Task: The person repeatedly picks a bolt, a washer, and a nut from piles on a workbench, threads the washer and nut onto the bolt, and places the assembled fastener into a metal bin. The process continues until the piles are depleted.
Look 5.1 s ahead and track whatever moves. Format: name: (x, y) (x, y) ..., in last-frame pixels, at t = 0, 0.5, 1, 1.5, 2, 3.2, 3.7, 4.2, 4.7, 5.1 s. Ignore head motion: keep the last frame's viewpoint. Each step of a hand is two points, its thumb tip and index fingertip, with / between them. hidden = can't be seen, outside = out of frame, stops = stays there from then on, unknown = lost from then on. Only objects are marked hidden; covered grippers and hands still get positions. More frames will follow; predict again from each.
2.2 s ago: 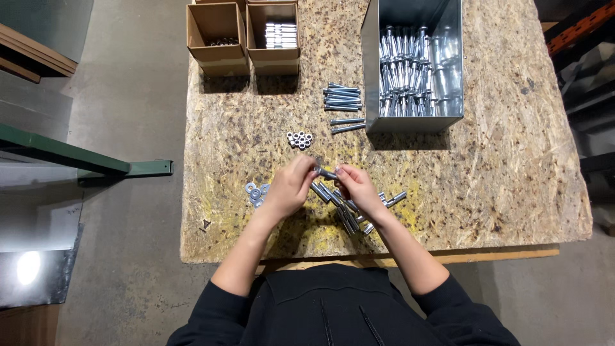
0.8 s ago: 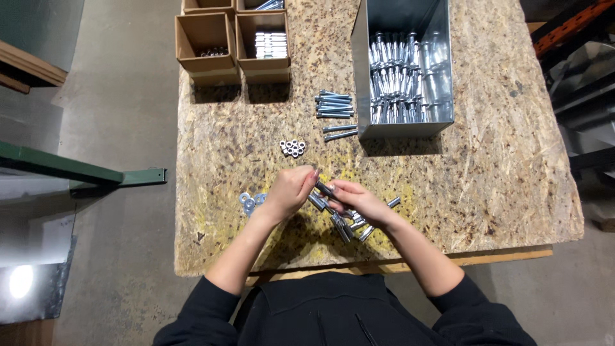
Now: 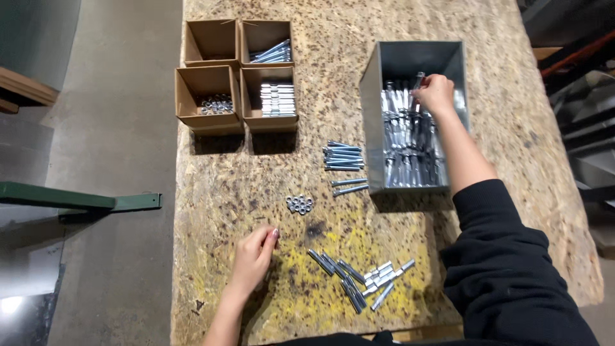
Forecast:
assembled sleeve anchor: (418, 90) (405, 94) (411, 97) hidden hidden hidden hidden hidden hidden hidden
steel bolt: (350, 190) (350, 190) (350, 190) (350, 190) (354, 192) (330, 258) (376, 247) (373, 250) (350, 269) (344, 274)
metal anchor sleeve: (321, 262) (321, 262) (321, 262) (321, 262) (321, 262) (321, 262) (321, 262) (322, 266) (324, 271) (334, 279)
left hand: (274, 235)/(280, 237) (263, 238)/(267, 236) (263, 241)/(268, 239) (306, 233)/(305, 229) (342, 198)/(342, 196) (256, 271)/(249, 266) (295, 259)/(297, 252) (310, 261)/(311, 255) (317, 283)/(310, 276) (324, 286)/(320, 280)
right hand: (411, 93)/(419, 93) (399, 96)/(415, 85) (415, 90)/(426, 78) (395, 225)/(394, 216) (369, 263)/(369, 253) (331, 277)/(321, 264) (375, 268)/(367, 254) (373, 272)/(365, 257) (358, 289)/(350, 274) (352, 279)/(339, 269)

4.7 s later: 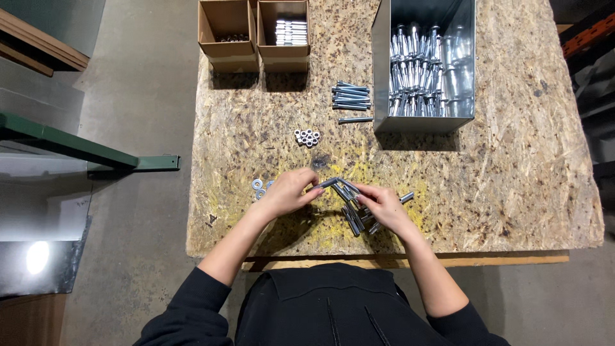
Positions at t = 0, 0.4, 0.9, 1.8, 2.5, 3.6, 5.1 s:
steel bolt: (351, 187) (344, 191) (342, 179) (338, 170) (347, 167) (336, 171) (334, 175)
metal anchor sleeve: (326, 184) (335, 192) (336, 178) (335, 168) (344, 165) (334, 170) (334, 175)
flat steel washer: hidden hidden (311, 171) (327, 164) (338, 161) (326, 168) hidden
steel hex nut: hidden hidden hidden (302, 140) (301, 139) (322, 167) (322, 173)
left hand: (319, 193)/(313, 188) (325, 198)/(322, 193) (314, 181)/(311, 172) (326, 173)/(329, 161) (304, 153)/(299, 147) (328, 170)/(324, 165) (329, 176)/(324, 174)
right hand: (357, 201)/(350, 188) (351, 188)/(340, 182) (349, 183)/(341, 181) (342, 174)/(336, 172) (356, 171)/(350, 170) (345, 176)/(340, 172) (345, 177)/(341, 178)

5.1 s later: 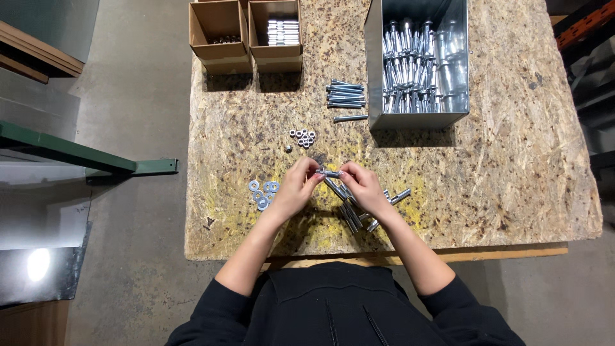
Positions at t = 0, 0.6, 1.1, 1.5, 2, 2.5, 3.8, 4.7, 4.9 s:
steel bolt: (330, 174) (330, 173) (328, 173) (327, 174) (334, 183) (348, 158) (423, 35) hidden hidden
metal anchor sleeve: (330, 174) (330, 173) (328, 173) (327, 174) (334, 183) (348, 159) hidden hidden hidden
metal anchor sleeve: (334, 189) (334, 189) (334, 189) (334, 189) (334, 189) (334, 189) (334, 189) (330, 185) (301, 161)
flat steel washer: hidden (320, 170) hidden hidden hidden (344, 154) hidden hidden hidden
left hand: (325, 175)/(319, 173) (316, 164)/(318, 160) (318, 172)/(317, 173) (314, 173)/(317, 175) (328, 176)/(324, 181) (336, 157)/(340, 148) (281, 164)/(287, 160) (319, 184)/(324, 178) (295, 168)/(291, 162)
right hand: (341, 176)/(337, 176) (341, 174)/(337, 176) (339, 175)/(335, 177) (339, 179)/(335, 178) (342, 184)/(341, 185) (355, 173)/(349, 168) (411, 47)/(422, 54) (355, 152)/(355, 144) (337, 123)/(335, 119)

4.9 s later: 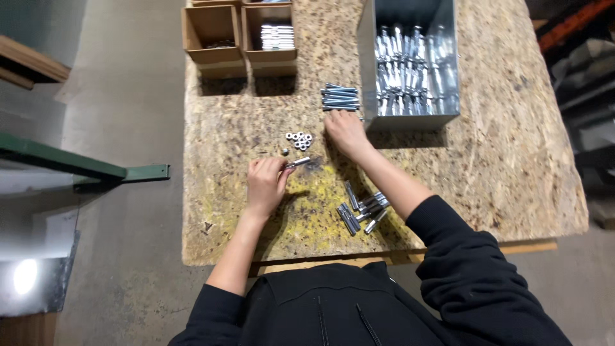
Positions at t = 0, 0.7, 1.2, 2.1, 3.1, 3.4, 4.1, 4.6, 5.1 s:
steel bolt: (338, 118) (325, 136) (320, 157) (330, 175) (328, 169) (335, 164) (331, 166) (333, 168) (326, 169)
metal anchor sleeve: (298, 163) (290, 162) (307, 165) (327, 175) (324, 168) (332, 163) (328, 166) (330, 168) (325, 169)
flat steel washer: (252, 188) (252, 188) (252, 188) (249, 188) (313, 166) (324, 161) (318, 164) stops
steel hex nut: (284, 151) (284, 151) (284, 151) (284, 151) (284, 151) (284, 151) (310, 162) stops
left hand: (292, 171)/(288, 164) (290, 171)/(282, 167) (303, 174)/(297, 170) (251, 194)/(246, 185) (312, 176)/(313, 165) (291, 157)/(284, 144) (304, 162)/(316, 157) (315, 168)/(315, 166) (313, 161)/(312, 160)
right hand: (332, 125)/(330, 122) (332, 131)/(336, 116) (325, 156)/(324, 144) (341, 174)/(335, 173) (338, 170)/(332, 165) (348, 167)/(343, 162) (345, 168)/(340, 164) (346, 168)/(341, 163) (340, 171)/(336, 166)

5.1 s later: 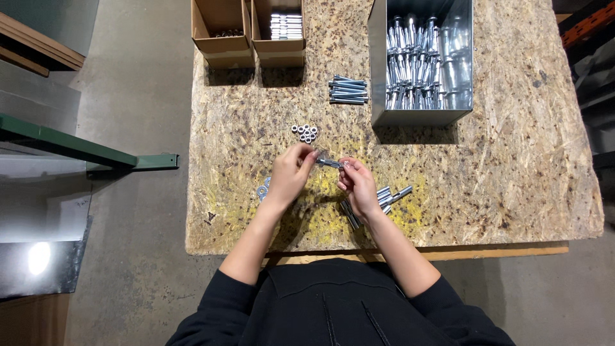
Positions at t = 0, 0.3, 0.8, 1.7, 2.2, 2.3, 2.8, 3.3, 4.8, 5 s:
steel bolt: (331, 163) (332, 164) (331, 165) (337, 164) (346, 169) (349, 169) (443, 62) (428, 40) hidden hidden
metal anchor sleeve: (330, 163) (332, 164) (331, 165) (336, 164) (346, 169) (349, 169) (443, 62) (428, 40) hidden hidden
metal anchor sleeve: hidden hidden hidden hidden (356, 191) (356, 191) (356, 191) (356, 191) (344, 184) (320, 159)
left hand: (317, 155)/(316, 154) (322, 158)/(324, 151) (315, 160)/(320, 164) (322, 160)/(320, 169) (338, 165)/(333, 169) (344, 163)/(338, 166) (317, 147)/(317, 155) (290, 149)/(295, 152) (336, 176)/(338, 173) (310, 165)/(310, 157)
right hand: (346, 166)/(341, 161) (346, 167)/(340, 162) (345, 167)/(342, 162) (351, 166)/(346, 161) (359, 173)/(353, 174) (356, 178)/(352, 171) (434, 72)/(441, 37) (426, 54)/(424, 40) (349, 124)/(346, 114) (348, 99)/(346, 92)

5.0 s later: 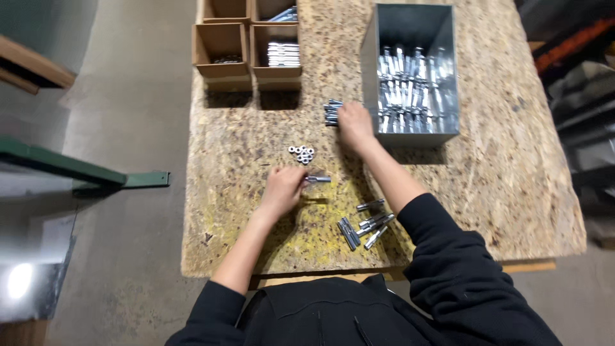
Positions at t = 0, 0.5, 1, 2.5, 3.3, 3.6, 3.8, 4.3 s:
steel bolt: (336, 123) (339, 128) (321, 158) (341, 183) (323, 187) (329, 183) stops
metal anchor sleeve: (317, 179) (292, 172) (294, 163) (338, 181) (321, 186) (327, 181) stops
flat steel washer: hidden hidden hidden (267, 199) (314, 182) (321, 176) stops
steel hex nut: (291, 149) (291, 149) (291, 149) (291, 149) (291, 149) (291, 149) (290, 149) (315, 175)
left hand: (308, 184)/(308, 176) (287, 179)/(283, 174) (287, 175)/(284, 170) (275, 206)/(267, 196) (311, 185)/(316, 172) (308, 165)/(309, 158) (288, 159)/(291, 144) (318, 178)/(316, 170)
right hand: (343, 121)/(341, 115) (348, 116)/(348, 113) (335, 169)/(329, 159) (349, 189)/(342, 183) (330, 191)/(325, 184) (338, 187)/(333, 180) stops

